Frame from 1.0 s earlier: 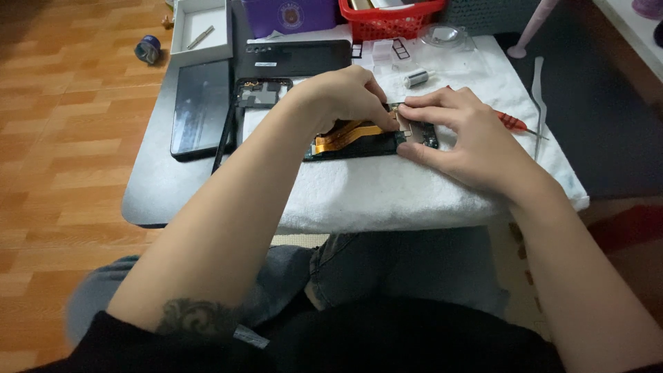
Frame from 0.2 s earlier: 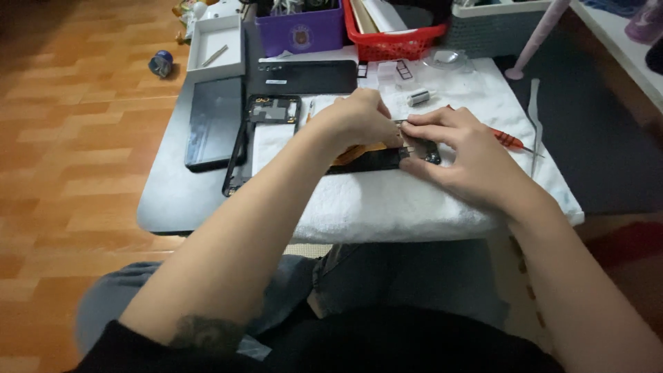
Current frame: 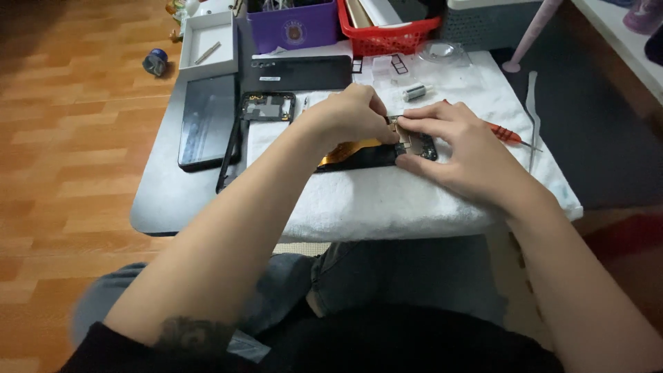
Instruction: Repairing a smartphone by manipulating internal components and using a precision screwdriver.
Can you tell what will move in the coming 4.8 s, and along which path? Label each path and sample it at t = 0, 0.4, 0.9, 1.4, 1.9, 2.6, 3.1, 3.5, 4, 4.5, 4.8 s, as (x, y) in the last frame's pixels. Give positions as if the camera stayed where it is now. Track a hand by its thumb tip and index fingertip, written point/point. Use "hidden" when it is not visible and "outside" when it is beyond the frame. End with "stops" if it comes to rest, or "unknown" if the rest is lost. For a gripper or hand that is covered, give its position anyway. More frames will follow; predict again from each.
left hand: (399, 139)/(381, 119) (397, 141)/(382, 124) (398, 138)/(385, 121) (405, 137)/(397, 117) (405, 139)/(397, 122) (402, 136)/(397, 123) (396, 134)/(393, 114) (398, 142)/(396, 120) (408, 150)/(400, 123) (393, 148)/(398, 117) (391, 144)/(397, 120)
right hand: (399, 162)/(398, 120) (397, 162)/(403, 107) (399, 166)/(425, 82) (405, 167)/(416, 94) (400, 165)/(417, 92) (402, 168)/(416, 93) (399, 167)/(415, 94) (404, 152)/(420, 103) (402, 149)/(415, 118) (409, 156)/(411, 114) (409, 150)/(410, 100)

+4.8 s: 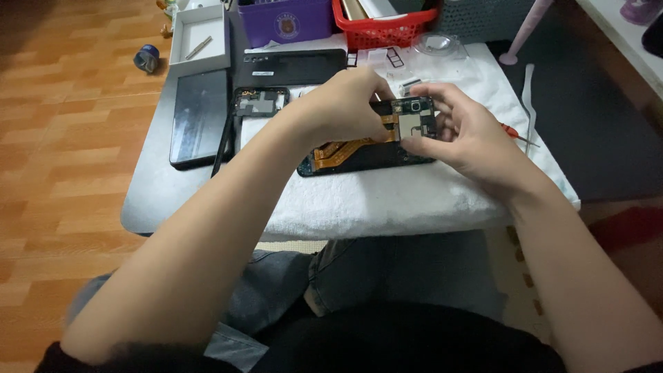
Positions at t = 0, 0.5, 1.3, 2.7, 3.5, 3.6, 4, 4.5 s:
left hand: (386, 140)/(392, 115) (370, 123)/(384, 92) (399, 147)/(385, 145) (390, 150)/(390, 143) (405, 137)/(389, 144) (405, 136)/(388, 144) (416, 134)/(414, 134) (393, 115)/(389, 131)
right hand: (404, 145)/(405, 94) (423, 128)/(418, 92) (423, 123)/(417, 91) (462, 113)/(435, 102) (458, 122)/(425, 124) (458, 123)/(425, 124) (460, 107)/(436, 114) (460, 103)/(438, 107)

